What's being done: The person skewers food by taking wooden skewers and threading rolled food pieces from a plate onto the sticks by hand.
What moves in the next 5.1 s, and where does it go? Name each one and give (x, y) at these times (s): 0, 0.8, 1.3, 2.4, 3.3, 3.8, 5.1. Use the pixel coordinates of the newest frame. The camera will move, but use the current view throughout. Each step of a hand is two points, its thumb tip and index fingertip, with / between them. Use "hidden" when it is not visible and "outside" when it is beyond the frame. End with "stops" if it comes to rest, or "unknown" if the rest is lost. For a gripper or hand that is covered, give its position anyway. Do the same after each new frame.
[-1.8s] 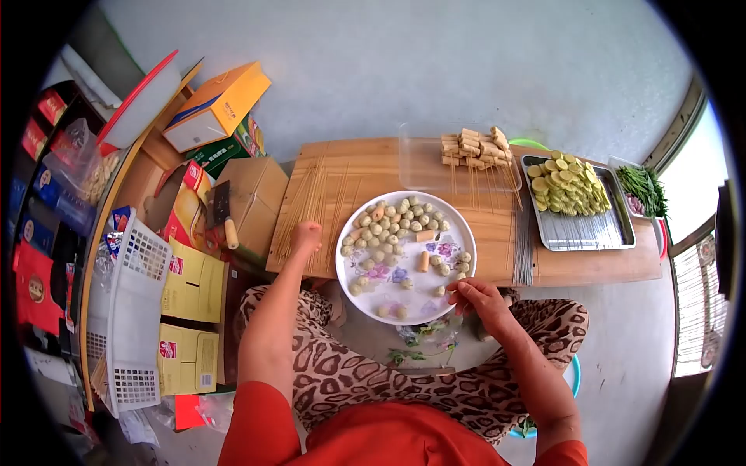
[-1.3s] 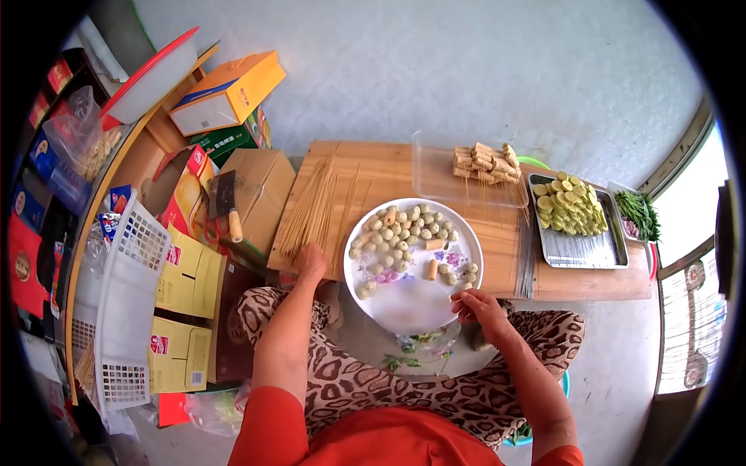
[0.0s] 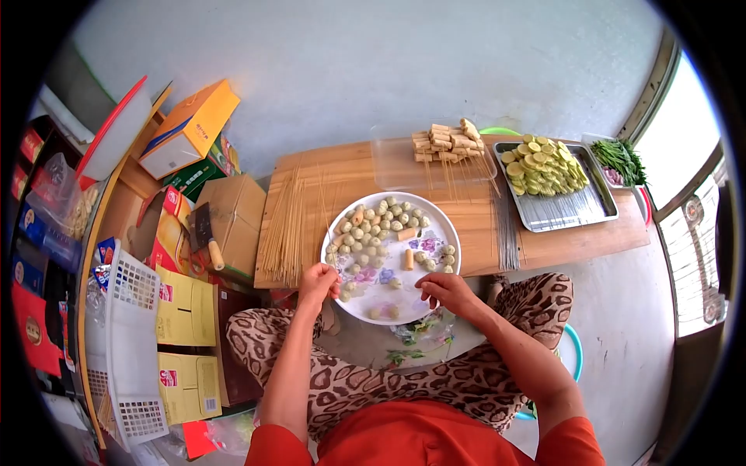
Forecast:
wooden skewer: (361, 283) (486, 235) (485, 242) (460, 270) (461, 261) (459, 257) (462, 246)
tan food roll: (407, 234) (407, 234) (410, 239) (403, 272) stops
tan food roll: (358, 216) (358, 216) (358, 216) hidden (366, 215) hidden (382, 277)
pale green food ball: hidden hidden hidden (353, 209) (366, 179) hidden hidden
left hand: (335, 272)/(336, 276) (407, 314)/(407, 311) (412, 244)/(416, 231) (354, 215)/(352, 207) (376, 215)/(375, 205) (416, 274)/(422, 259) (372, 168)/(371, 155)
right hand: (425, 285)/(419, 287) (480, 240)/(468, 239) (481, 245)/(467, 246) (461, 249)/(448, 252) stops

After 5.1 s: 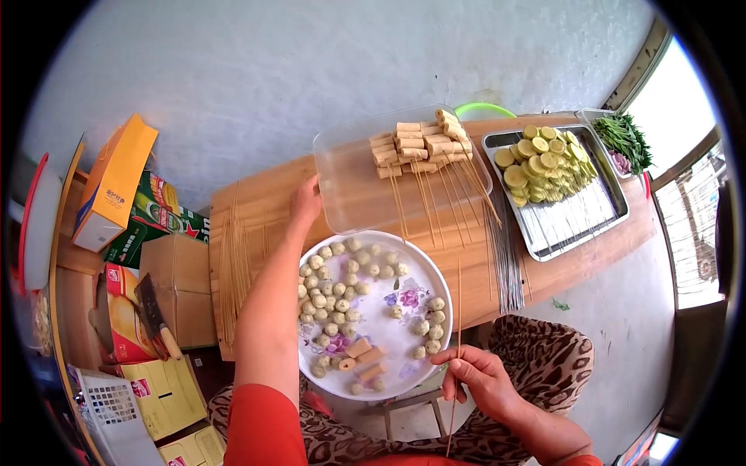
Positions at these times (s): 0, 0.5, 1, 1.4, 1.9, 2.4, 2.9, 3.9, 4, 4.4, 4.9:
wooden skewer: (458, 349) (457, 364) (446, 372) (446, 372) (444, 375) (438, 373) (434, 382) (410, 430) stops
tan food roll: (369, 356) (369, 356) (369, 356) (369, 356) (369, 356) hidden hidden (330, 345) stops
tan food roll: hidden hidden hidden hidden (313, 324) (319, 353) stops
left hand: (324, 193)/(319, 175) (309, 253)/(308, 242) (290, 289)/(290, 273) (305, 306)/(297, 287) (312, 335)/(306, 313) (372, 384)/(377, 375) (373, 381)/(378, 372) (318, 348)/(324, 338) stops
right hand: (454, 362)/(435, 363) (453, 366)/(435, 369) (444, 369)/(428, 372) (443, 370)/(427, 373) (439, 371)/(429, 377) (433, 372)/(423, 371) (431, 384)/(419, 383) (392, 423)/(377, 415) (392, 422)/(377, 414) unknown

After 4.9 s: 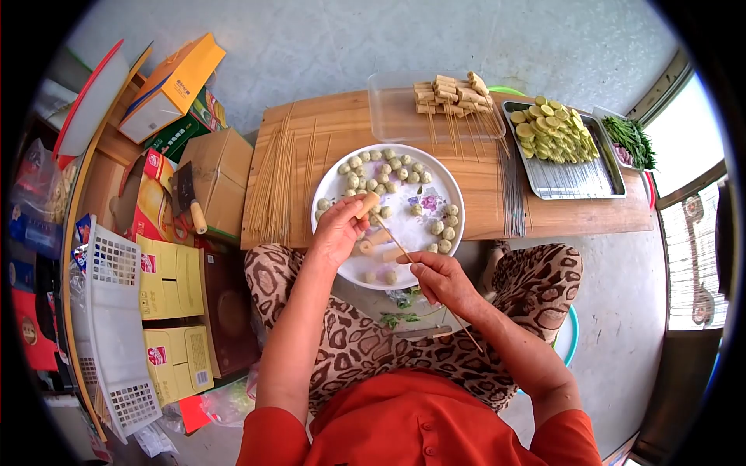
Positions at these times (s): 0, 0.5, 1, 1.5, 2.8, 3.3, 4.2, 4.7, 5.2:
wooden skewer: (424, 280) (426, 280) (438, 262) (444, 263) (430, 278) (431, 279) (437, 268) (426, 281) (424, 279)
tan food roll: (366, 205) (379, 217) (420, 225) (427, 228) (406, 247) (405, 246) (416, 233) (401, 249) (397, 250)
tan food roll: (393, 254) (393, 254) (393, 254) (397, 239) (370, 206) (378, 212) (409, 223) (390, 242) (386, 241)
tan food roll: (380, 236) (380, 236) (380, 236) (380, 236) (380, 236) (380, 236) (380, 236) (355, 211) (362, 208)
left hand: (357, 201)/(363, 197) (372, 214)/(374, 205) (396, 222)/(401, 221) (399, 239)/(398, 232) (362, 203)/(367, 201) (371, 208)/(377, 205) (373, 251)/(370, 233) (350, 207)/(354, 207) (353, 204)/(359, 205)
right hand: (415, 266)/(400, 264) (414, 264)/(401, 261) (429, 244)/(417, 242) (436, 248)/(424, 248) (421, 267)/(408, 267) (419, 264)/(406, 264) (427, 252)/(416, 251) (416, 268)/(405, 270) (413, 269)/(400, 271)

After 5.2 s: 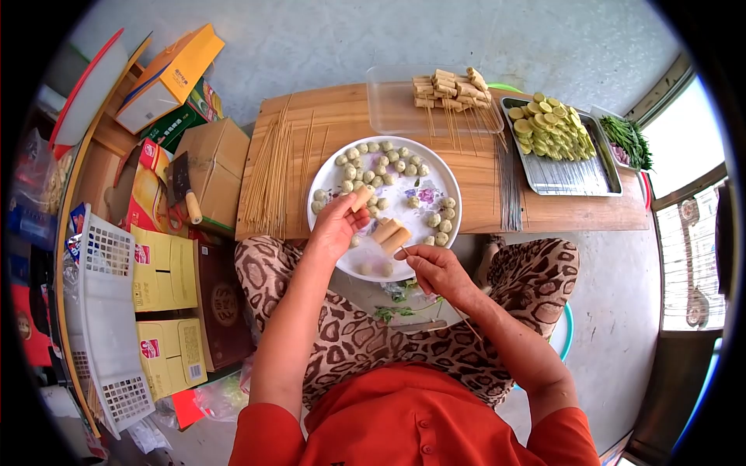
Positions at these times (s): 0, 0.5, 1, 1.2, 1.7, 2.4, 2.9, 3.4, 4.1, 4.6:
wooden skewer: (422, 269) (422, 270) (423, 270) (422, 268) (435, 254) (433, 269) (429, 268) stops
tan food roll: (395, 240) (396, 239) (396, 234) (398, 232) (418, 219) (408, 237) stops
tan food roll: (385, 231) (386, 229) (387, 225) (388, 222) (411, 208) (399, 226) stops
tan food roll: (360, 198) (362, 198) (375, 207) (382, 211) (405, 197) (392, 216) stops
tan food roll: hidden hidden hidden hidden (384, 226) (371, 198) (373, 200) (380, 203) stops
left hand: (351, 193)/(357, 195) (354, 195)/(359, 196) (369, 202)/(373, 201) (376, 206)/(381, 207) (385, 235)/(379, 222) (361, 195)/(369, 195) (363, 194)/(368, 196) (371, 200)/(374, 200) (381, 202)/(388, 199) (385, 206)/(390, 201)
right hand: (411, 259)/(398, 261) (411, 258)/(399, 261) (410, 253)/(398, 255) (409, 250)/(399, 251) (429, 239)/(416, 239) (422, 254)/(411, 256) (418, 256)/(408, 257) unknown

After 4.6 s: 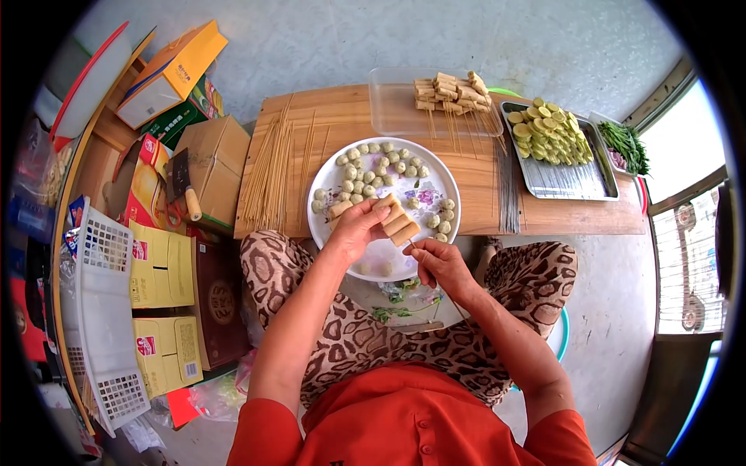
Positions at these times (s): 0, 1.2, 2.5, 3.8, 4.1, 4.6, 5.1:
wooden skewer: (427, 263) (457, 236) (471, 119) (453, 118) stops
wooden skewer: hidden hidden hidden hidden (287, 165) (288, 168) (461, 214)
tan food roll: (404, 234) (463, 195) hidden hidden hidden hidden hidden
tan food roll: (396, 224) (463, 179) hidden hidden hidden hidden hidden
tan food roll: (390, 212) (463, 165) hidden hidden hidden hidden hidden
tan food roll: (384, 203) (464, 151) hidden hidden hidden hidden hidden
left hand: (387, 206)/(390, 201) (450, 267)/(452, 270) (477, 141)/(476, 141) (300, 198)/(301, 201) (298, 214)/(293, 219) (303, 211)/(304, 214) (390, 258)/(388, 259)
right hand: (416, 250)/(407, 254) (463, 212)/(452, 210) (529, 231)/(503, 227) (464, 241)/(445, 253) (447, 242)/(431, 254) (429, 242)/(418, 249) (453, 223)/(440, 226)

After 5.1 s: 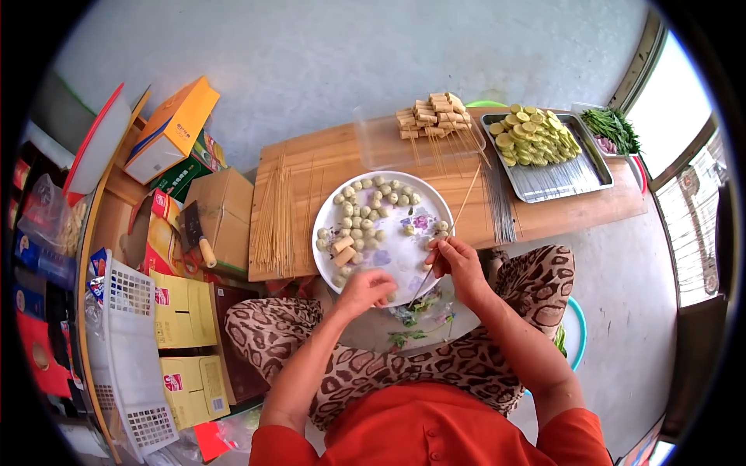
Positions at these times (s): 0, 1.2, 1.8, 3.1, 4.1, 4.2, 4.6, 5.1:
wooden skewer: (449, 233) (407, 295) (407, 295) (417, 284) (410, 293) stops
tan food roll: (344, 256) (339, 240) (343, 241) (395, 257) (385, 269) stops
tan food roll: (342, 245) hidden hidden (344, 240) (351, 234) (351, 235) (352, 233) (357, 232)
left hand: (390, 284)/(388, 285) (330, 242)/(338, 240) (333, 241)/(340, 238) (346, 243)/(340, 236) (345, 236)/(347, 231) (346, 236)/(348, 231) (347, 237)/(345, 233) (354, 237)/(350, 234)
right hand: (441, 243)/(430, 247) (403, 293)/(394, 299) (405, 294)/(395, 300) (411, 279)/(403, 284) (406, 290)/(398, 296) stops

